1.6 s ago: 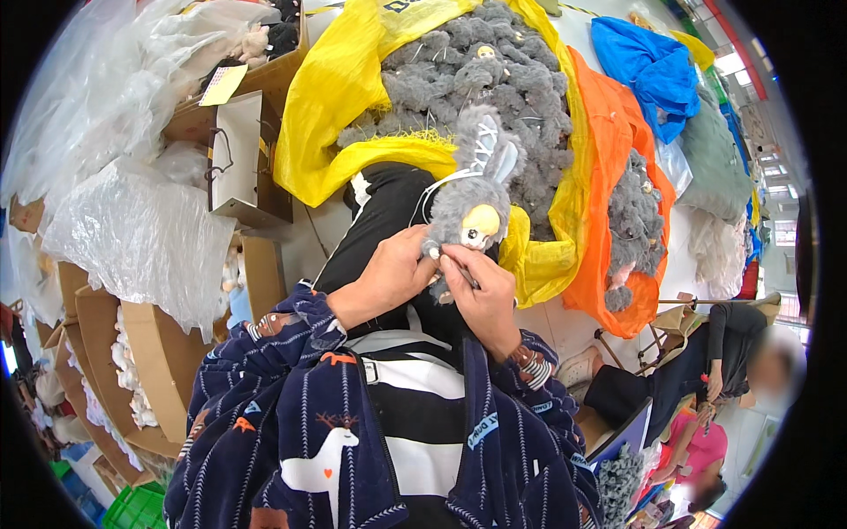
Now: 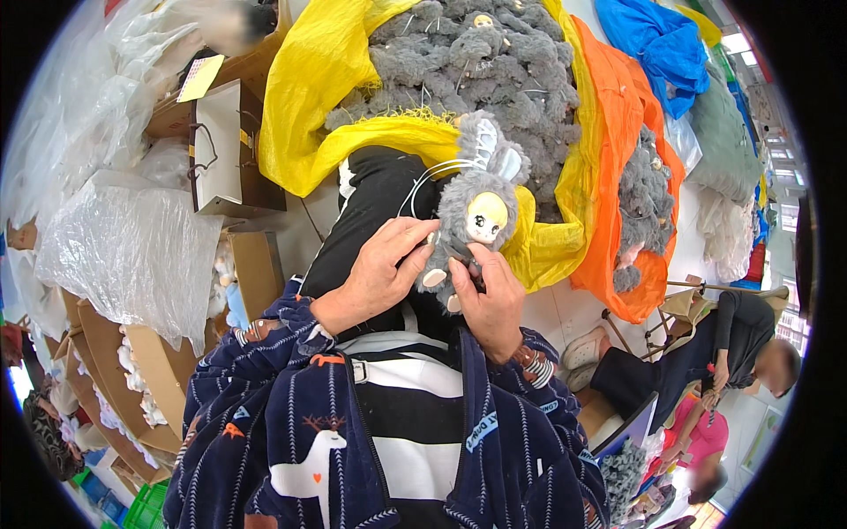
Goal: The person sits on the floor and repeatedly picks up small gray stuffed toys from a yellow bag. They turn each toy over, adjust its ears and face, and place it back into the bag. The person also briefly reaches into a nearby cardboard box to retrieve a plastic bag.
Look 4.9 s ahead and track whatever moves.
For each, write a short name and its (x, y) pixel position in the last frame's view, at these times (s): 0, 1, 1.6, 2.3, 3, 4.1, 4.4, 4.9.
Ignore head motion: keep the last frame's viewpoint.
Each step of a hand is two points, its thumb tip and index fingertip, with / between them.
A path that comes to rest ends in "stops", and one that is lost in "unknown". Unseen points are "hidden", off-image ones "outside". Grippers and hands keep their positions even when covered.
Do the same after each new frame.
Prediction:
gray plush bunny doll: (474, 222) (478, 220) (479, 221) (480, 225) (487, 208) (469, 171) stops
small thread snips: (475, 275) (472, 267) (481, 270) (469, 262) (480, 266) (514, 226) stops
right hand: (455, 266)/(470, 248) (451, 266)/(457, 249) (461, 270)/(472, 249) (460, 265)/(470, 248) (461, 275)/(474, 252) (506, 232)/(504, 238) stops

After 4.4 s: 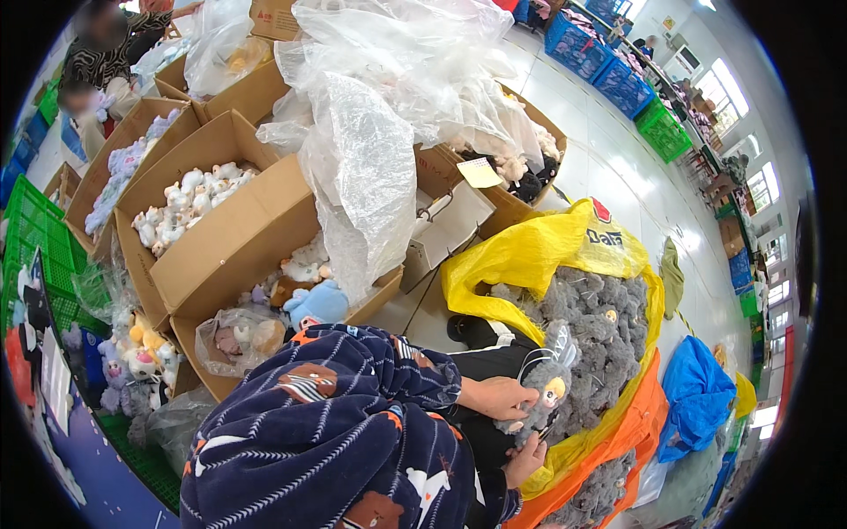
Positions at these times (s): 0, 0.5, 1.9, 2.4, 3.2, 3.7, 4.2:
clear plastic bag: (401, 61) (401, 61) (401, 61) (401, 61) (384, 47) outside (174, 162)
left hand: (525, 416)/(524, 404) (526, 415)/(527, 401) (525, 422)/(526, 415) (493, 178)/(491, 152) (390, 68)/(392, 73) (156, 23)/(171, 14) (86, 170)/(101, 164)
right hand: (535, 433)/(530, 434) (535, 435)/(530, 436) (527, 439)/(528, 441) (502, 444)/(508, 442) (493, 445)/(504, 442) stops

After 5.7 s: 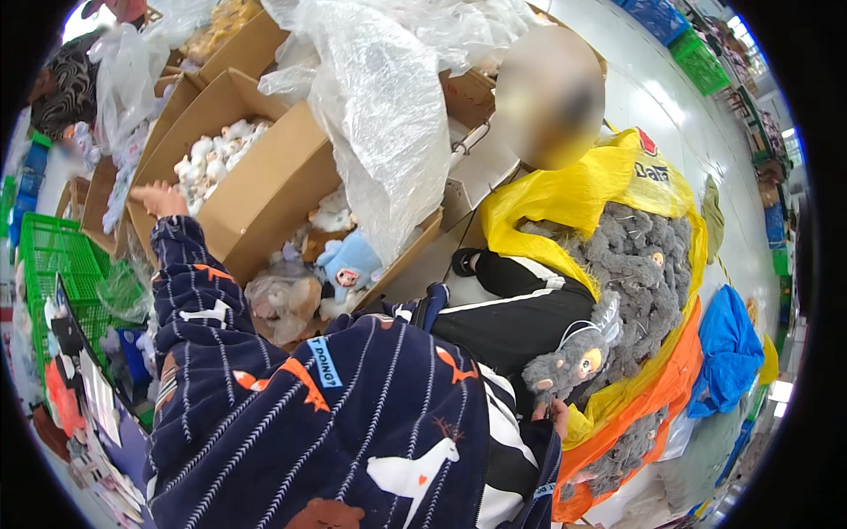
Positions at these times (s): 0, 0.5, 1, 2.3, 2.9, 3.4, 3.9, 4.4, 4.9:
gray plush bunny doll: (580, 358) (580, 358) (576, 331) (553, 358) (565, 355) (581, 359) (570, 312) (573, 313) (579, 310)
small thread snips: hidden hidden (560, 405) (613, 384) (590, 399) (570, 406) (597, 396) (566, 393) (557, 377)
left hand: (143, 183)/(149, 182) (562, 333)/(576, 315) (571, 366)/(576, 369) (540, 379)/(550, 370) (546, 374)/(556, 365) (560, 368)/(567, 360) (568, 350)/(576, 345) (578, 341)/(581, 339) (581, 342)/(585, 340)
right hand: (537, 408)/(549, 402) (587, 399)/(595, 395) (547, 402)/(570, 393) (604, 388)/(618, 383) (583, 384)/(599, 378) (560, 396)/(572, 394) (590, 385)/(591, 373) (580, 385)/(575, 383) (554, 375)/(570, 368)

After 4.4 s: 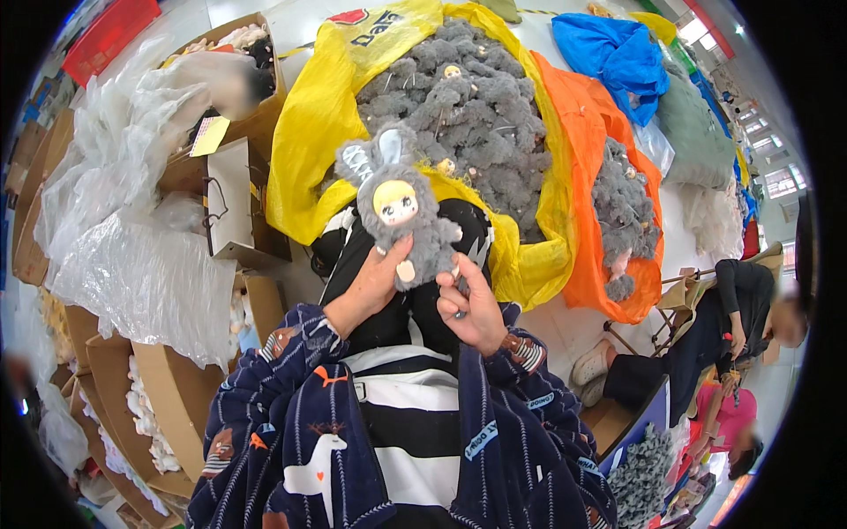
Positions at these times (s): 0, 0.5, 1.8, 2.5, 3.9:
gray plush bunny doll: (400, 212) (403, 204) (401, 202) (401, 203) (444, 224)
small thread snips: (459, 280) (430, 282) (428, 271) (422, 285) hidden
left hand: (409, 237)/(422, 225) (415, 232)/(426, 222) (408, 226)/(421, 217) (410, 228)/(423, 218) (424, 226)/(432, 218)
right hand: (462, 260)/(457, 264) (429, 282)/(428, 265) (433, 283)/(438, 260) (412, 283)/(417, 274) (501, 268)/(496, 256)

